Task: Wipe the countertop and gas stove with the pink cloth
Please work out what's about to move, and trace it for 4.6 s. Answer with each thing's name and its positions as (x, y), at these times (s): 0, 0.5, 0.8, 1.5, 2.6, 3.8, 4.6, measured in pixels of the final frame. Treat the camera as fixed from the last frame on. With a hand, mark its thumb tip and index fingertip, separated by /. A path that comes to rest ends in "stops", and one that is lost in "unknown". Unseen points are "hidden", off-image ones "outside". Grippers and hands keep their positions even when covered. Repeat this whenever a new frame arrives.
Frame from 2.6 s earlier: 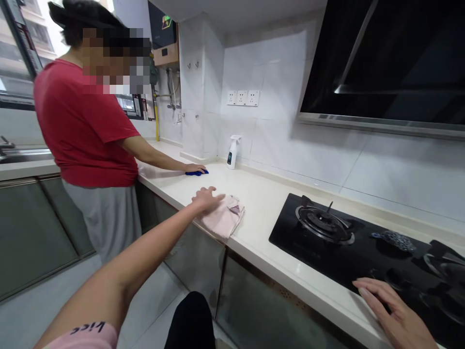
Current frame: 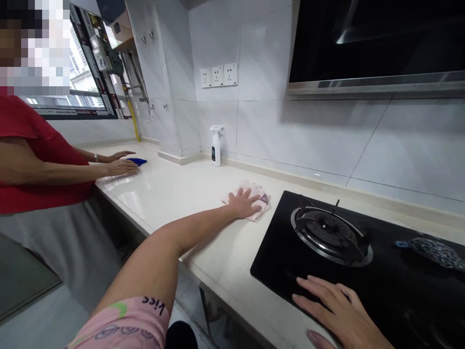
pink cloth: (250, 200) (225, 250) (253, 210) (279, 209) (273, 286) (356, 344) (280, 274)
left hand: (260, 206)/(257, 196) (226, 262)/(236, 247) (253, 202)/(256, 198) (291, 210)/(291, 203) (250, 267)/(251, 248) (245, 250)/(243, 240) (239, 243)/(239, 238)
right hand: (310, 332)/(291, 302) (310, 329)/(292, 301) (309, 327)/(291, 300) (319, 305)/(305, 293) (245, 262)/(249, 238) (330, 297)/(331, 291) (263, 259)/(273, 236)

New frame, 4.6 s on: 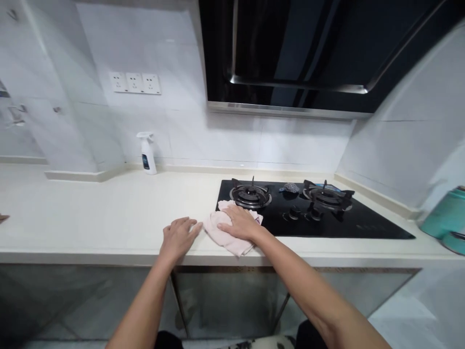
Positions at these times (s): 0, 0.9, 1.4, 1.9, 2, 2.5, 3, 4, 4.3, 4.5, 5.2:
pink cloth: (231, 231) (220, 243) (278, 243) (348, 230) (345, 225) (345, 225) (325, 212) (280, 200) (274, 211) (282, 223) (311, 232)
right hand: (219, 225)/(222, 211) (202, 240)/(211, 227) (269, 237)/(270, 227) (342, 215)/(350, 215) (338, 211)/(346, 212) (336, 212)/(340, 207) (312, 203)/(306, 200) (264, 208)/(268, 208) (261, 215)/(271, 219) (272, 228)/(284, 231) (313, 224)/(307, 223)

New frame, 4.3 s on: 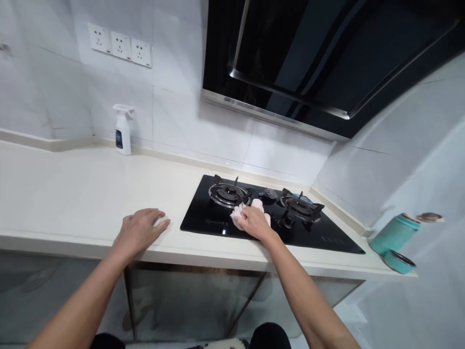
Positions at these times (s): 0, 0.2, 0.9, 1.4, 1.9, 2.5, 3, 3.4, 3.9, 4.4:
pink cloth: (250, 215) (256, 228) (281, 240) (281, 241) (283, 246) (284, 252) (325, 245) (310, 252) (213, 241) (231, 248)
right hand: (237, 217)/(245, 223) (245, 232)/(256, 237) (284, 232)/(279, 230) (277, 224)/(273, 224) unknown

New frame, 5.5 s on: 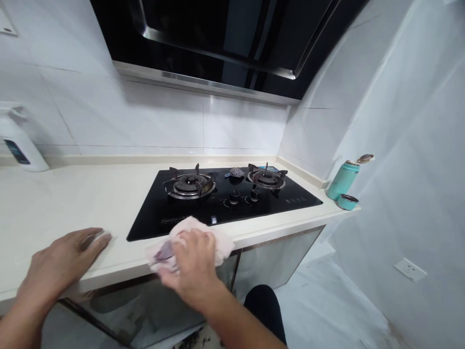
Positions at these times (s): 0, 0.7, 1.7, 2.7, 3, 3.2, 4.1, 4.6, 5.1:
pink cloth: (190, 246) (295, 228) (167, 264) (200, 242) (197, 254) (208, 244) (174, 257) outside (159, 264)
left hand: (108, 235)/(101, 234) (105, 233)/(102, 234) (111, 238)/(110, 235) (106, 239)/(107, 235) (146, 235)/(150, 227) (220, 249)/(209, 228) (167, 270)/(176, 249) outside (180, 292)/(168, 252)
right hand: (164, 267)/(173, 246) (287, 238)/(295, 225) (147, 283)/(146, 269) (220, 221)/(226, 208) (201, 227)/(200, 221) (227, 207)/(222, 206) (233, 215)/(229, 216) (231, 217)/(225, 218) (228, 218)/(224, 220)

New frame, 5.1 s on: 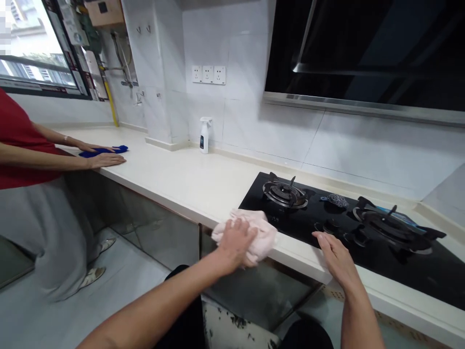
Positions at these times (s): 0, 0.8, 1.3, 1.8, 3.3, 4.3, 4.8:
pink cloth: (248, 236) (264, 248) (185, 211) (214, 229) (205, 217) (213, 214) (211, 202)
left hand: (255, 266)/(256, 231) (267, 263)/(267, 237) (186, 211)/(183, 202) (218, 220)/(213, 215) (220, 200)/(220, 196) (233, 206)/(233, 200) (227, 185)/(222, 182)
right hand: (319, 236)/(310, 236) (322, 238)/(315, 238) (315, 240)/(311, 238) (313, 241)/(311, 239) stops

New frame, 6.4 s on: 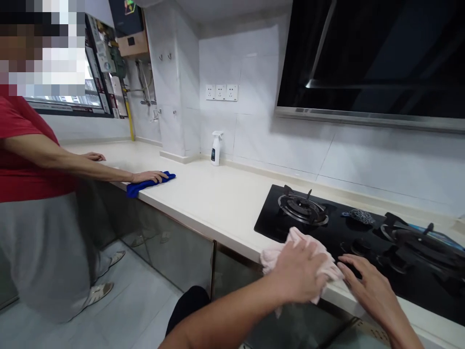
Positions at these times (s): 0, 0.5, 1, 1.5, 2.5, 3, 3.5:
pink cloth: (302, 262) (260, 249) (190, 218) (206, 229) (310, 270) (301, 259) (261, 247)
left hand: (327, 277)/(323, 254) (273, 247)/(269, 232) (187, 201)/(187, 195) (202, 216)/(199, 214) (333, 244)/(315, 235) (255, 221)/(252, 217) (246, 218)/(244, 217)
right hand: (341, 267)/(337, 262) (342, 267)/(339, 262) (340, 266)/(337, 261) (338, 265)/(335, 260) (351, 258)/(341, 253) (304, 253)/(304, 238) (254, 235)/(256, 224)

